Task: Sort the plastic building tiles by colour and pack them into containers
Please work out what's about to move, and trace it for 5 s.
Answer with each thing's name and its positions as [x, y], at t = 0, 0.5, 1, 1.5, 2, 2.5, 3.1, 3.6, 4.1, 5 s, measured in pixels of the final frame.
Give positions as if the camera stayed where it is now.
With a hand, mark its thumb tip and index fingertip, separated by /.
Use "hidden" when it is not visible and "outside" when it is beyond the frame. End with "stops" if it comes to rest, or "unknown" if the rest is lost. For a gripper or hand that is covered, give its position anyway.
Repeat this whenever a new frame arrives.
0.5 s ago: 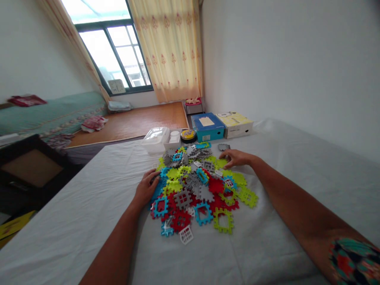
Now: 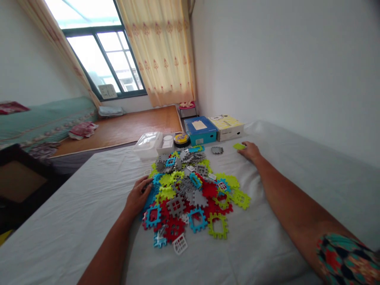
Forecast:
lime green tile: [231, 181] [231, 181] [229, 177] [238, 147] stops
white lattice window piece: [222, 186] [222, 186] [222, 186] [222, 186] [222, 186] [222, 186] [222, 186] [221, 183] [219, 182] [229, 184]
right hand: [238, 151]/[242, 145] [232, 176]/[222, 170] [228, 174]/[225, 170] [244, 144]/[244, 141] [240, 149]/[235, 146] [228, 165]/[223, 163] [230, 187]/[222, 180] [227, 192]/[220, 183] [224, 188]/[216, 183] [214, 169]/[211, 168]

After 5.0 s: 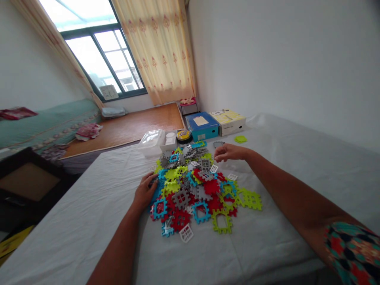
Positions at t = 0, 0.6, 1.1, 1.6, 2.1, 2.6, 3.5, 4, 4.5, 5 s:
lime green tile: [240, 139] [240, 139] [240, 139] [240, 139] [240, 138] [249, 139] stops
grey open frame tile: hidden [215, 150] [241, 135] [219, 144] stops
solid red tile: hidden hidden hidden hidden hidden hidden hidden hidden [199, 176] [196, 167]
left hand: [157, 181]/[159, 176] [157, 181]/[158, 176] [157, 181]/[158, 176] [157, 181]/[158, 176] [158, 181]/[158, 176] [158, 181]/[159, 176] [158, 181]/[159, 176] [158, 181]/[160, 176] [156, 181]/[158, 172] [169, 185]/[167, 173]
right hand: [216, 162]/[213, 162] [216, 151]/[217, 150] [237, 136]/[238, 136] [226, 144]/[225, 143] [237, 144]/[232, 144] [213, 153]/[212, 152] [233, 140]/[237, 141] [232, 139]/[232, 136] [207, 183]/[194, 171] [197, 171]/[196, 169]

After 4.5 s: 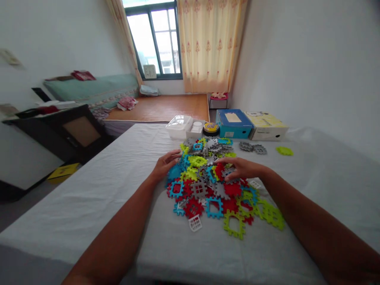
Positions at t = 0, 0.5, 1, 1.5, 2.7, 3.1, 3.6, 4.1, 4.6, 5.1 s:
solid red tile: [220, 170] [219, 160] [221, 156] [217, 161] hidden [216, 159] stops
grey plastic tile: hidden hidden hidden hidden [208, 169] [269, 145] [261, 147] [262, 149] hidden hidden
grey plastic tile: hidden hidden hidden hidden [197, 169] [195, 164] [195, 164] [203, 169] [263, 148] [260, 146]
left hand: [179, 160]/[181, 153] [188, 168]/[188, 156] [193, 169]/[195, 155] [195, 172]/[198, 168] [198, 173]/[194, 175] [193, 169]/[198, 161] [190, 168]/[197, 162] [198, 175]/[201, 167] [194, 173]/[200, 168] [194, 173]/[199, 170]
right hand: [228, 179]/[216, 163] [219, 164]/[218, 162] [224, 154]/[222, 150] [223, 160]/[219, 156] [213, 166]/[211, 163] [264, 144]/[265, 143] [264, 146]/[259, 143] [211, 169]/[206, 165] [270, 151]/[262, 146] [261, 151]/[263, 145]

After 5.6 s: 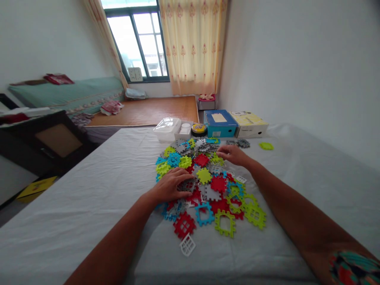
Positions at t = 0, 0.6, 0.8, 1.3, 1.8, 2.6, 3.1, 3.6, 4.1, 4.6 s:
grey open frame tile: [215, 150] [223, 148] [242, 149] [237, 153] [233, 151] stops
grey four-pane tile: [189, 184] [186, 173] [186, 173] [186, 173] [187, 173] [202, 155] [247, 151] stops
left hand: [192, 195]/[196, 178] [181, 174]/[185, 167] [181, 174]/[186, 167] [181, 173]/[185, 168] [184, 176]/[187, 166] [187, 178]/[192, 169] [181, 172]/[188, 167] [182, 172]/[188, 168] [183, 174]/[189, 171] [183, 175]/[189, 172]
right hand: [219, 155]/[218, 153] [225, 150]/[226, 150] [239, 145]/[242, 145] [238, 154]/[241, 152] [232, 151]/[236, 149] [210, 155]/[210, 150] [251, 150]/[251, 152] [230, 152]/[230, 151] [214, 158]/[210, 152] [216, 153]/[214, 152]

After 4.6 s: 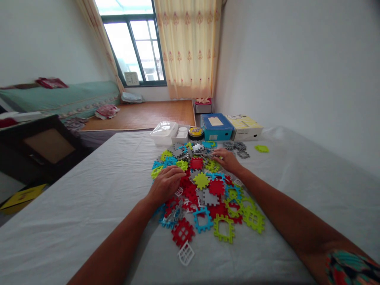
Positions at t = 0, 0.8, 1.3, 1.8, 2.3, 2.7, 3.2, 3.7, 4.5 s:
grey plastic tile: [209, 156] [241, 151] [242, 152] hidden hidden hidden hidden hidden hidden
solid grey tile: hidden hidden hidden hidden hidden hidden [198, 165] [231, 149] [237, 146]
left hand: [180, 179]/[187, 177] [177, 177]/[183, 175] [161, 168]/[166, 164] [161, 169]/[167, 166] [167, 167]/[166, 160] [165, 167]/[166, 161] stops
right hand: [213, 157]/[211, 156] [240, 156]/[240, 153] [216, 157]/[211, 153] [211, 145]/[211, 142] [197, 149]/[197, 150] [195, 152]/[190, 150] [204, 176]/[202, 172] [235, 145]/[235, 143] [224, 156]/[220, 152]

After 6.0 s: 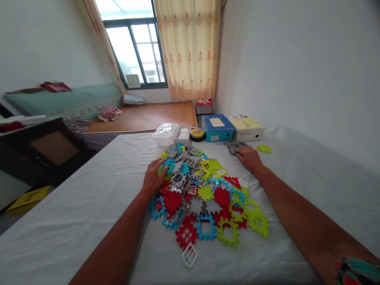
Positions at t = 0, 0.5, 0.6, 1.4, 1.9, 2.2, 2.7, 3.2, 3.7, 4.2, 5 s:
grey plastic tile: hidden hidden hidden [201, 164] [216, 149] [249, 147] [246, 151] [245, 151] stops
grey plastic tile: hidden hidden hidden hidden hidden hidden hidden hidden [194, 173] [221, 146] [232, 149]
left hand: [166, 167]/[169, 161] [174, 170]/[176, 164] [171, 168]/[173, 161] [180, 177]/[185, 170] [177, 175]/[182, 169] [177, 175]/[181, 169] [177, 176]/[182, 170] [182, 180]/[184, 168] [187, 184]/[187, 165] [184, 181]/[186, 165] [188, 185]/[191, 176]
right hand: [237, 154]/[235, 152] [228, 154]/[223, 152] [223, 154]/[218, 152] [204, 166]/[201, 169] [220, 150]/[221, 148] [252, 144]/[253, 145] [252, 147]/[253, 150] [236, 147]/[235, 145] [202, 171]/[199, 168] [225, 149]/[226, 145] [208, 171]/[207, 165]

